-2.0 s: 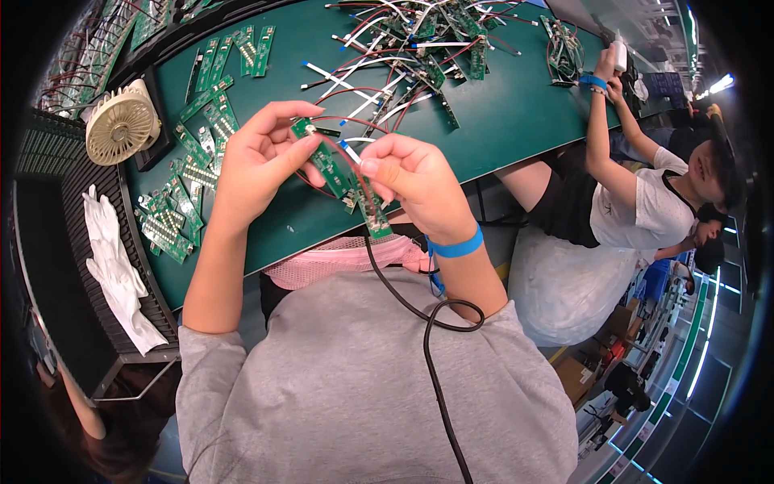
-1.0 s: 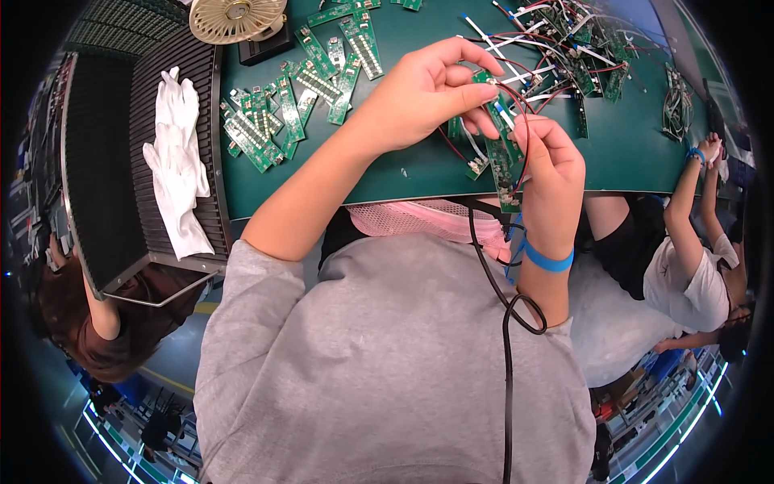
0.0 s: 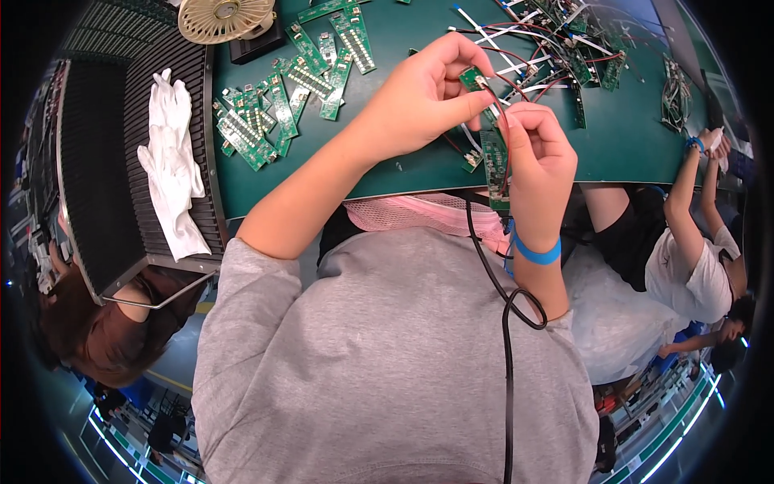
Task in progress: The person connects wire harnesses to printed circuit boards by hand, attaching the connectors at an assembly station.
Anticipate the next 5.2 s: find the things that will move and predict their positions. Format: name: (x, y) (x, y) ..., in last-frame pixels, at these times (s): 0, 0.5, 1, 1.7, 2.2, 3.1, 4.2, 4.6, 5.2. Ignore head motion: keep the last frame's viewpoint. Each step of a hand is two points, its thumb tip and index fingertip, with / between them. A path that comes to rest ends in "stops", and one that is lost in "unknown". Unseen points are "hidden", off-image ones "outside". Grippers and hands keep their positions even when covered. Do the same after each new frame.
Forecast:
green LED circuit board: (486, 109) (448, 91) (448, 91) (448, 91) hidden hidden hidden hidden hidden
green LED circuit board: hidden hidden hidden (348, 8) (463, 74) (508, 77) (503, 93) (497, 105) (499, 119)
circuit board with wire harness: hidden hidden (531, 81) (633, 140) (513, 143) (509, 136) (503, 135) (500, 136) (523, 146)
left hand: (489, 102)/(487, 74) (421, 66)/(446, 31) (366, 33)/(362, 11) (357, 7)/outside (463, 57)/(491, 43) (492, 80)/(513, 76) (479, 107)/(519, 73) (483, 117)/(509, 88) (501, 128)/(516, 102)
right hand: (509, 118)/(504, 122) (549, 110)/(541, 94) (570, 106)/(569, 98) (694, 151)/(688, 131) (523, 100)/(519, 91) (525, 92)/(528, 84) (510, 115)/(518, 123) (509, 116)/(521, 127) (572, 110)/(585, 98)

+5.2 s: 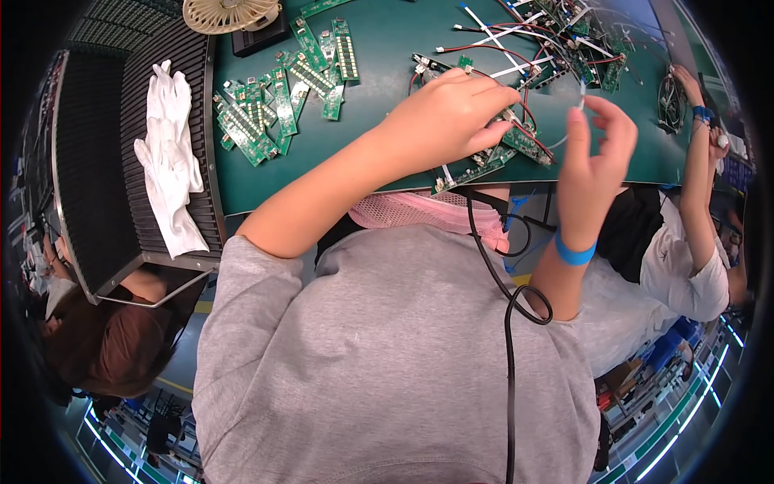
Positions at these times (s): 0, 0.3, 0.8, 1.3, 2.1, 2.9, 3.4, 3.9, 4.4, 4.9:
green LED circuit board: (504, 117) (505, 115) (513, 112) (509, 119) (511, 114) (512, 114) (515, 116) (495, 106) (456, 101) (456, 101)
circuit board with wire harness: (527, 145) (528, 148) (527, 143) (531, 183) (518, 176) (520, 175) (519, 173) (514, 169) (500, 142) (500, 142)
left hand: (507, 127)/(521, 102) (511, 126)/(525, 98) (514, 128)/(525, 99) (512, 95)/(519, 70) (506, 86)/(513, 68) (505, 87)/(512, 68) (509, 95)/(515, 73) (499, 102)/(493, 69) (412, 41)/(426, 23) (359, 28)/(319, 31)
right hand: (576, 111)/(589, 100) (594, 121)/(601, 113) (574, 120)/(559, 106) (534, 137)/(526, 147) (533, 135)/(525, 152) (536, 133)/(525, 153) (534, 133)/(525, 152) (517, 123)/(509, 135) (521, 61)/(530, 48) (582, 63)/(585, 57)

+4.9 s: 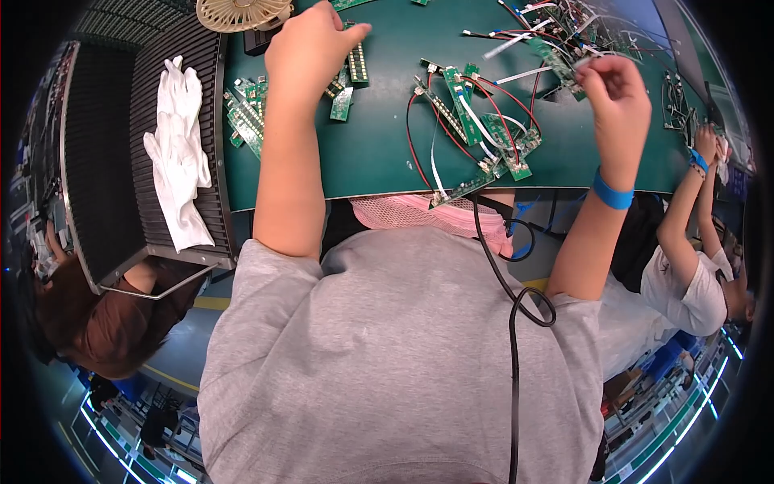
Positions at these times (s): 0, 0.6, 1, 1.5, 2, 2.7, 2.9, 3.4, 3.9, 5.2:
green LED circuit board: hidden hidden hidden (399, 8) (472, 71) (485, 78) (489, 86) (473, 110) (488, 87) (496, 95)
circuit board with wire harness: (556, 67) (573, 132) (544, 130) (546, 129) (533, 134) (516, 141) (511, 133) (518, 124) (524, 116) (493, 160)
left hand: (368, 31)/(329, 33) (352, 21)/(333, 13) (354, 22)/(327, 15) (426, 12)/(422, 3) (482, 79)/(494, 51) (484, 95)/(501, 63) (476, 87)/(507, 62) (482, 90)/(481, 65) (497, 99)/(506, 72) (466, 52)/(477, 41)
right hand: (586, 69)/(590, 63) (617, 98)/(612, 78) (599, 87)/(573, 69) (557, 88)/(555, 79) (496, 81)/(496, 78) (507, 83)/(512, 89) (511, 93)/(516, 93) (504, 89)/(508, 90) (568, 80)/(581, 77) (520, 116)/(518, 121)

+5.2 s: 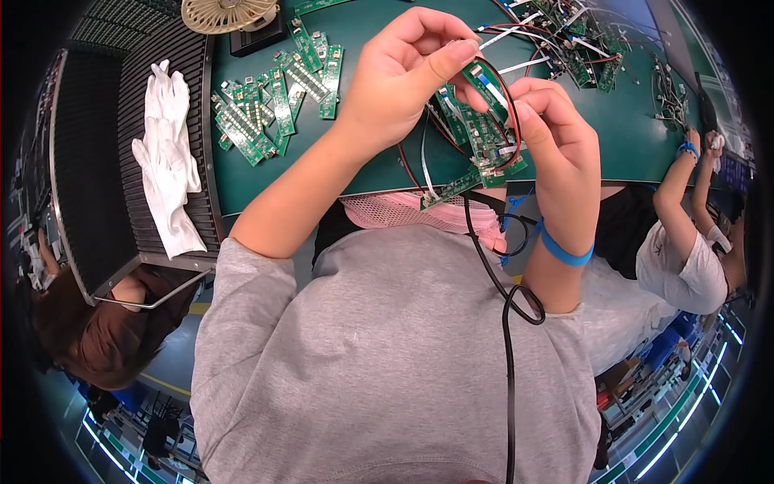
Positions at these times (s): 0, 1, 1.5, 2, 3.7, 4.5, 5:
green LED circuit board: (489, 90) (490, 92) (491, 94) (495, 96) (445, 66) (453, 95) (453, 95)
circuit board with wire harness: (486, 155) (484, 158) (482, 160) (485, 161) (450, 115) hidden hidden
left hand: (458, 46)/(468, 35) (460, 45)/(471, 38) (467, 50)/(477, 42) (469, 51)/(480, 43) (396, 47)/(432, 23) (353, 7)/outside outside

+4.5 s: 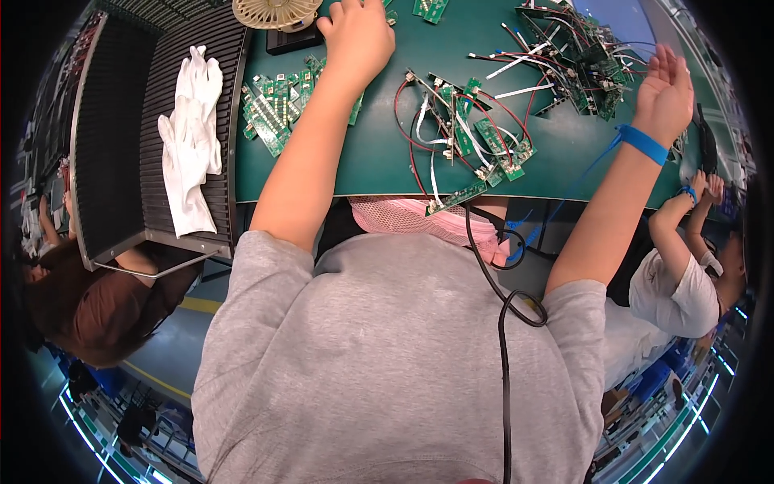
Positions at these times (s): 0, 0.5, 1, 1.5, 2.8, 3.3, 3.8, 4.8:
green LED circuit board: hidden (384, 0) (453, 35) (487, 74) (488, 112) (470, 113) (490, 125) (507, 106)
circuit board with wire harness: hidden (660, 106) (657, 110) (512, 167) (513, 149) (543, 101) (535, 115) (518, 65)
circuit board with wire harness: hidden hidden (611, 129) hidden hidden (592, 120) stops
left hand: (381, 24)/(376, 9) outside (455, 42)/(457, 22) (488, 90)/(501, 65) (489, 102)/(490, 70) (483, 80)/(484, 62) (493, 95)/(494, 76) (490, 83)/(488, 61)
right hand: (681, 63)/(676, 58) (696, 48)/(693, 51) (693, 94)/(677, 74) (506, 87)/(503, 81) (515, 105)/(516, 97) (505, 124)/(502, 103) (531, 125)/(521, 111) (531, 103)/(523, 103)

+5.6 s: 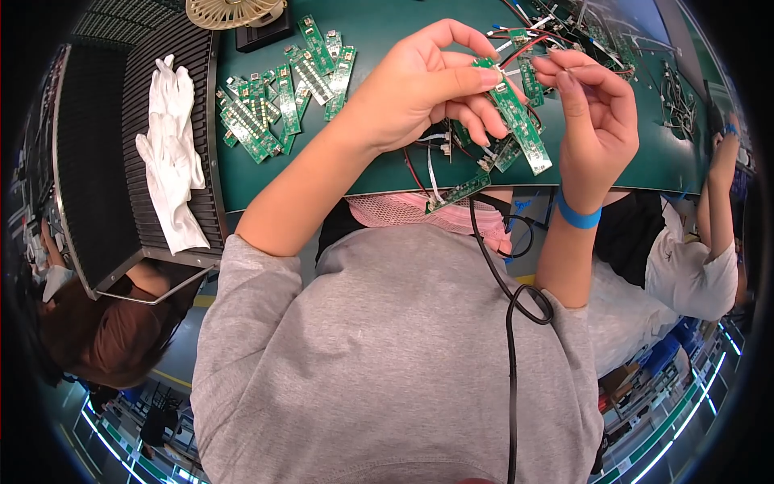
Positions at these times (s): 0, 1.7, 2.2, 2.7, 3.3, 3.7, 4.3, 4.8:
green LED circuit board: (514, 116) (512, 93) (513, 90) (512, 94) (510, 91) (494, 90) (491, 106) (459, 116)
circuit board with wire harness: (528, 75) (515, 36) (512, 36) (511, 37) (509, 37) (501, 40) (500, 65) (459, 81)
left hand: (487, 67)/(496, 55) (489, 80)/(480, 41) (488, 79)/(479, 40) unknown
right hand: (568, 77)/(576, 65) (528, 97)/(529, 101) (532, 99)/(532, 105) (532, 99)/(530, 104) (527, 93)/(525, 98) (510, 96)/(512, 94) (572, 105)/(580, 86) (594, 171)/(604, 161)

